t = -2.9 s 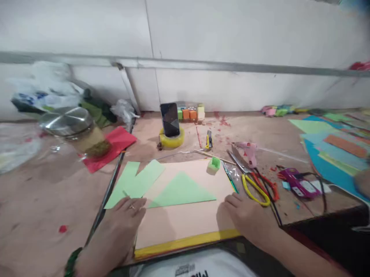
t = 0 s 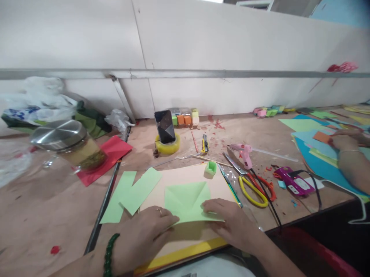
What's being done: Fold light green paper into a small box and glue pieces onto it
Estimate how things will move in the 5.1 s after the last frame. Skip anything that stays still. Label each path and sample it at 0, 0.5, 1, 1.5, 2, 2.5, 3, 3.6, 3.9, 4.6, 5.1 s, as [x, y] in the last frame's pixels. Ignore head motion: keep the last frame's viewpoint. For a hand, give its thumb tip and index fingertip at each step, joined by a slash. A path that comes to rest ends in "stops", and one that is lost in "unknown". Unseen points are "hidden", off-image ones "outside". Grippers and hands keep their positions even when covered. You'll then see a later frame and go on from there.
right hand: [215, 220]/[205, 217] [207, 195]/[210, 196] [198, 199]/[202, 190] [200, 200]/[208, 202] [203, 191]/[208, 195] [204, 187]/[208, 194] [203, 186]/[210, 196] [203, 186]/[209, 197] [203, 186]/[209, 197] [200, 192]/[203, 198] [189, 211]/[186, 215]

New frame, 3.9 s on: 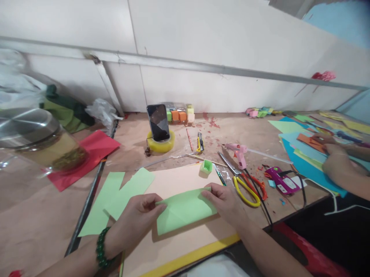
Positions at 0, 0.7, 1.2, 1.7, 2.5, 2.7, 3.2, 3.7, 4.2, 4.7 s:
light green square paper: [185, 211] [183, 209] [178, 208] [180, 209] stops
left hand: [166, 205]/[162, 215] [161, 208]/[176, 207] [164, 226]/[176, 223] [168, 226]/[175, 229] [161, 228]/[176, 228] [176, 247]/[184, 225] [161, 266]/[162, 241] [168, 259]/[169, 235] [150, 264]/[154, 239] [171, 270]/[171, 231]
right hand: [201, 190]/[206, 200] [196, 194]/[198, 200] [185, 215]/[181, 220] [188, 232]/[187, 231] [199, 228]/[194, 229] [200, 232]/[198, 233] [200, 233]/[197, 234] [196, 240]/[193, 237] [217, 233]/[214, 232] [202, 237]/[201, 235]

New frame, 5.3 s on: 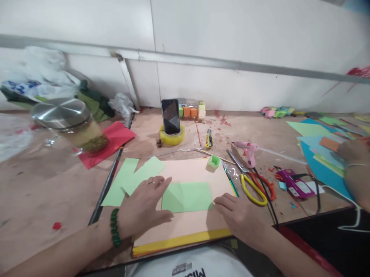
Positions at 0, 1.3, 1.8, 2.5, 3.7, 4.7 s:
light green square paper: [187, 197] [187, 203] [185, 188] [185, 187] [189, 201] [187, 187]
left hand: [168, 209]/[170, 184] [156, 208]/[167, 209] [160, 192]/[164, 188] [168, 221]/[172, 202] [173, 223]/[181, 217] [168, 188]/[161, 189]
right hand: [223, 207]/[215, 214] [208, 202]/[197, 200] [207, 193]/[202, 183] [204, 203]/[198, 202] [216, 204]/[205, 209] [203, 189]/[201, 172]

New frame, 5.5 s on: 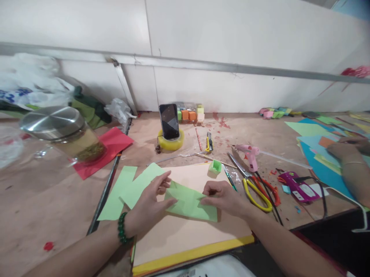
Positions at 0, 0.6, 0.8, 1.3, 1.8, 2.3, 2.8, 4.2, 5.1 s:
left hand: [174, 197]/[172, 176] [176, 196]/[171, 204] [175, 196]/[170, 203] [176, 195]/[169, 203] [175, 197]/[170, 204] [173, 197]/[170, 204] [172, 196]/[168, 206] [167, 237]/[178, 233] [166, 243]/[189, 220]
right hand: [200, 201]/[209, 201] [204, 193]/[203, 186] [206, 188]/[206, 176] [206, 186]/[208, 174] [207, 186]/[209, 175] [207, 186]/[208, 176] [206, 189]/[205, 177] [199, 217]/[189, 228] [215, 224]/[210, 227]

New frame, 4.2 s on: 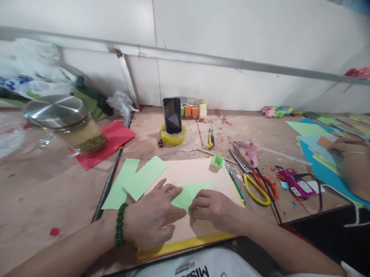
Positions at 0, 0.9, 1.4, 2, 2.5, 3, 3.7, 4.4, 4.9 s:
left hand: [170, 226]/[180, 222] [169, 230]/[191, 210] [182, 239]/[196, 209] [185, 238]/[185, 215] [179, 230]/[177, 210] unknown
right hand: [200, 208]/[191, 218] [215, 215]/[211, 218] [210, 212]/[206, 218] [206, 213]/[204, 216] [205, 213]/[202, 213] [206, 219]/[202, 216] [188, 212]/[193, 212] [220, 205]/[222, 207] [222, 202]/[221, 205]

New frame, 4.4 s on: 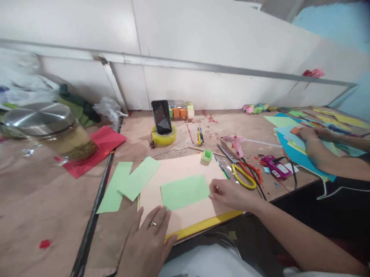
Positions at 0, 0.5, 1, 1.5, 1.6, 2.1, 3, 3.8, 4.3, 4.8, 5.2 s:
light green square paper: [185, 192] [186, 192] [187, 181] [190, 198] [189, 198] [188, 182] [193, 182] [191, 185] [188, 190] [188, 194] [190, 185]
left hand: [170, 228]/[170, 214] [165, 203]/[166, 188] [171, 197]/[177, 199] [173, 216]/[182, 207] [169, 214]/[179, 206] [167, 186]/[170, 185] [188, 217]/[189, 191] [167, 196]/[169, 183] [177, 208]/[189, 203] [159, 208]/[176, 203] [168, 189]/[170, 190]
right hand: [213, 194]/[215, 196] [214, 191]/[214, 195] [219, 190]/[218, 177] [208, 199]/[198, 202] [212, 197]/[199, 198] [211, 184]/[205, 171] [204, 196]/[200, 193] [230, 196]/[217, 196] [215, 195]/[219, 179] [214, 204]/[206, 202] [208, 191]/[206, 175]

